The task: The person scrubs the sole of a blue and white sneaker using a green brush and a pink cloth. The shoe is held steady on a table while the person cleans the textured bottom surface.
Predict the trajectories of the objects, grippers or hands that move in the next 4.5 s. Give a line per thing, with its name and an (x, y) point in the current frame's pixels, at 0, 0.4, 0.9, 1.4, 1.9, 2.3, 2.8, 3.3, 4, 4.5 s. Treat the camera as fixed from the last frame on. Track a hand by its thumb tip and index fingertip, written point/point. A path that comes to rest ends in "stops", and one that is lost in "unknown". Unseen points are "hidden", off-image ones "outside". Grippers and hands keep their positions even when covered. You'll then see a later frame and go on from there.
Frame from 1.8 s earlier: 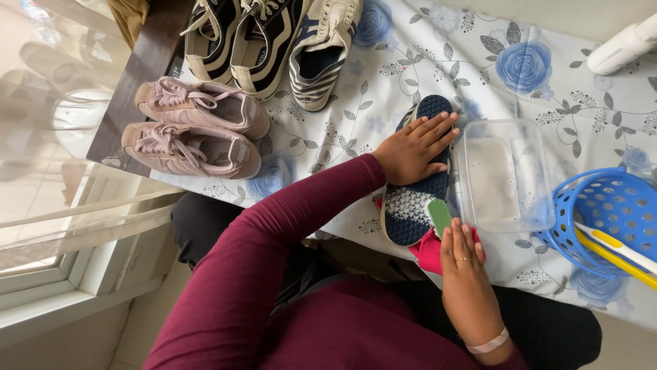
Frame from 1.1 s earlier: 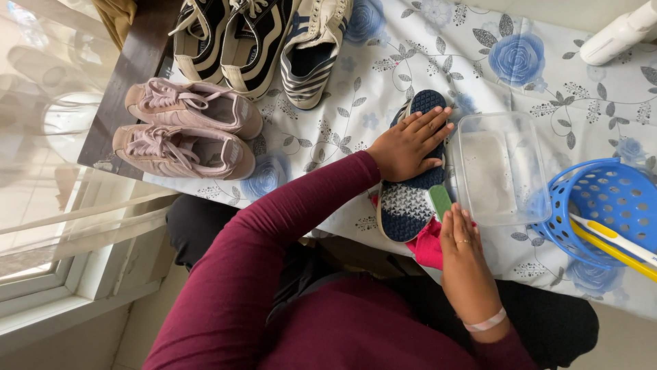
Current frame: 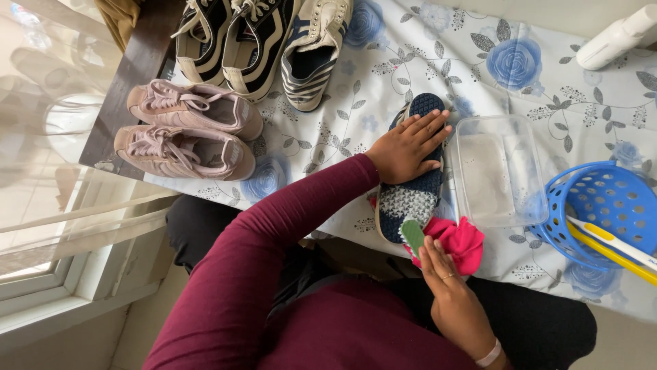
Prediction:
green scrub brush with white bristles: (415, 237) (423, 210) (414, 223) (400, 220) (400, 201) (455, 199) (497, 171) (493, 169) (489, 177) (495, 171)
left hand: (441, 165)/(451, 127) (441, 165)/(451, 127) (440, 165)/(450, 127) (441, 165)/(451, 127) (440, 165)/(450, 127) (441, 167)/(450, 124) (438, 166)/(461, 138) stops
right hand: (448, 285)/(418, 250) (454, 254)/(430, 218) (452, 267)/(421, 231) (436, 261)/(405, 230) (435, 248)/(405, 211) (482, 250)/(475, 210) (519, 223)/(498, 187) (516, 222)/(499, 186) (519, 222)/(501, 183) (515, 215)/(508, 181)

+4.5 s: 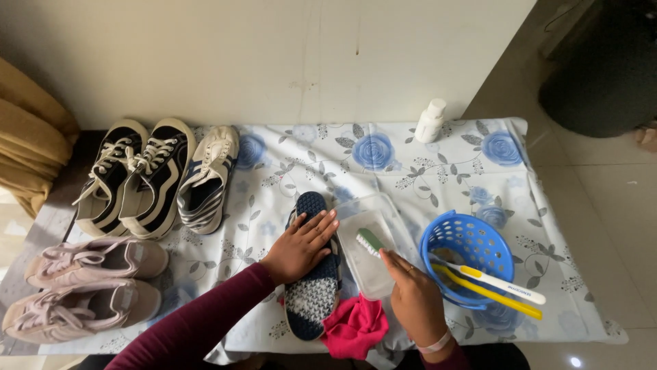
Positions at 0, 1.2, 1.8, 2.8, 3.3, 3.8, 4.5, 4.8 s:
green scrub brush with white bristles: (371, 244) (361, 253) (338, 285) (321, 283) (311, 282) (305, 284) (316, 303) (294, 287)
left hand: (329, 251)/(338, 223) (329, 250)/(337, 222) (325, 250)/(333, 223) (323, 238)/(335, 219) (322, 247)/(334, 221) (325, 250)/(332, 219) (326, 249)/(333, 220) (324, 244)/(334, 220)
right hand: (402, 277)/(382, 249) (387, 288)/(371, 263) (382, 303)/(368, 290) (359, 297)/(335, 291) (359, 305)/(320, 292) (350, 302)/(314, 294) (365, 314)/(327, 303) (340, 302)/(303, 294)

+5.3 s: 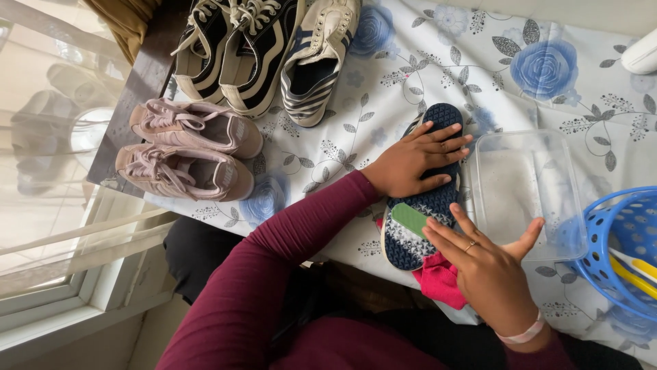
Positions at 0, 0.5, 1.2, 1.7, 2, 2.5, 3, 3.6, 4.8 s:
green scrub brush with white bristles: (412, 220) (420, 213) (423, 237) (417, 237) (416, 219) (405, 223) (407, 224) (415, 221) (414, 221)
right hand: (460, 250)/(424, 231) (465, 259)/(430, 225) (484, 284)/(435, 252) (469, 294)/(427, 255) (456, 270)/(425, 235) (451, 269)/(413, 241) (449, 263)/(419, 237) (453, 271)/(422, 240) (452, 264)/(423, 236)

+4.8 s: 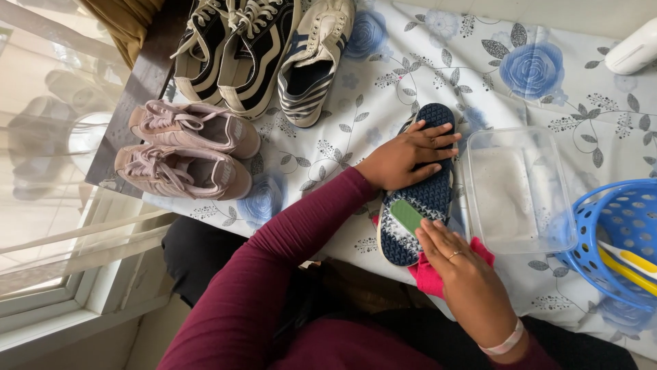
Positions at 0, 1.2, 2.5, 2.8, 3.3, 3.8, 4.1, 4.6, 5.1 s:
green scrub brush with white bristles: (409, 217) (423, 241) (427, 216) (417, 237) (411, 229) (424, 219) (409, 236) (409, 235) (416, 223)
right hand: (446, 258)/(417, 231) (471, 286)/(434, 259) (457, 271)/(431, 233) (442, 287)/(419, 256) (439, 280)/(415, 247) (448, 276)/(428, 238) (443, 292)/(414, 254) (450, 287)/(416, 253) (453, 274)/(422, 240)

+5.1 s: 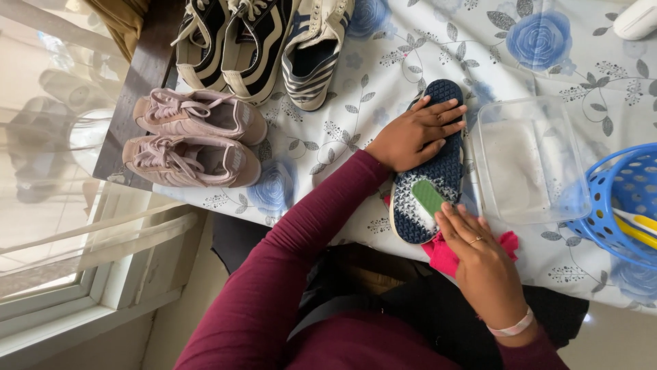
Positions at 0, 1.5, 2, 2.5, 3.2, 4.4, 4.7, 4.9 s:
green scrub brush with white bristles: (429, 198) (436, 194) (437, 199) (429, 217) (422, 197) (416, 204) (414, 239) (423, 221)
right hand: (469, 246)/(437, 215) (478, 244)/(448, 207) (468, 257)/(439, 218) (454, 274)/(429, 237) (459, 252)/(424, 215) (460, 249)/(423, 222) (464, 286)/(421, 255) (477, 262)/(435, 236)

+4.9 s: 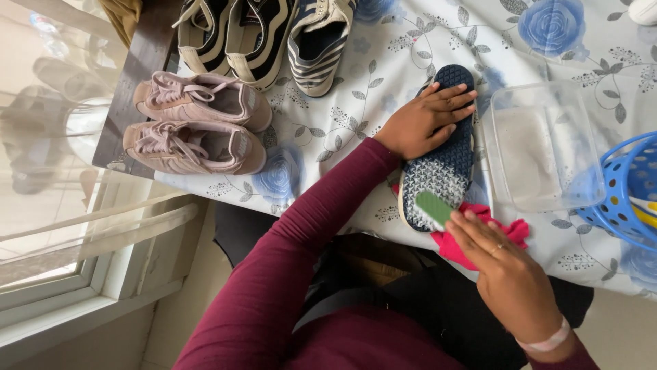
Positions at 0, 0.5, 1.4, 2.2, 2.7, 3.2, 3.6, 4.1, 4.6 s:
green scrub brush with white bristles: (435, 209) (428, 225) (417, 203) (424, 219) (410, 216) (440, 226) (444, 224) (469, 197) (454, 226)
right hand: (491, 250)/(449, 224) (486, 274)/(436, 242) (467, 242)/(427, 219) (480, 252)/(434, 233) (452, 242)/(421, 229) (501, 247)/(457, 233) (510, 263)/(459, 237) (531, 248)/(486, 211) (501, 286)/(465, 243)

